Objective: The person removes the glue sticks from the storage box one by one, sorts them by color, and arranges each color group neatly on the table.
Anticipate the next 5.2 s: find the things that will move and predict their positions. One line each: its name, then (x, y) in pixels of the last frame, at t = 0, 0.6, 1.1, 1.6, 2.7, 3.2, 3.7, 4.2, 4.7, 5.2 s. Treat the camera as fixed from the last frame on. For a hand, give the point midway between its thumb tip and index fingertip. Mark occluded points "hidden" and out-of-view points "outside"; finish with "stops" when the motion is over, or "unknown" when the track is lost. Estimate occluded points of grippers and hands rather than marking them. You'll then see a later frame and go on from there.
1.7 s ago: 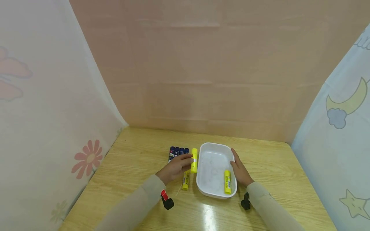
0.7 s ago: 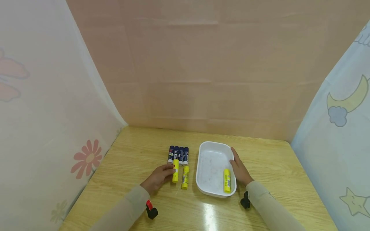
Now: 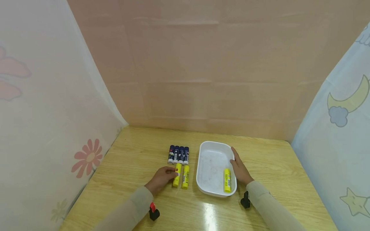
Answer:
left hand: (178, 174) (180, 175) (181, 175) (180, 174) (179, 173) (186, 163) (205, 163) (221, 170) (225, 174) (228, 175)

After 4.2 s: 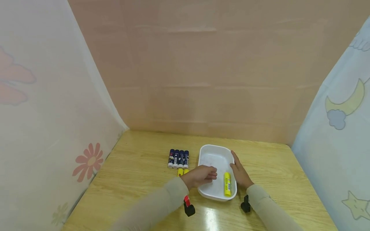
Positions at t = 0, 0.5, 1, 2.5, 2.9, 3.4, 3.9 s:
yellow glue stick: (227, 184) (227, 184) (226, 184) (228, 183) (228, 183) (227, 179) (224, 175)
left hand: (220, 173) (225, 178) (228, 179) (231, 183) (231, 183) (231, 179) (228, 175)

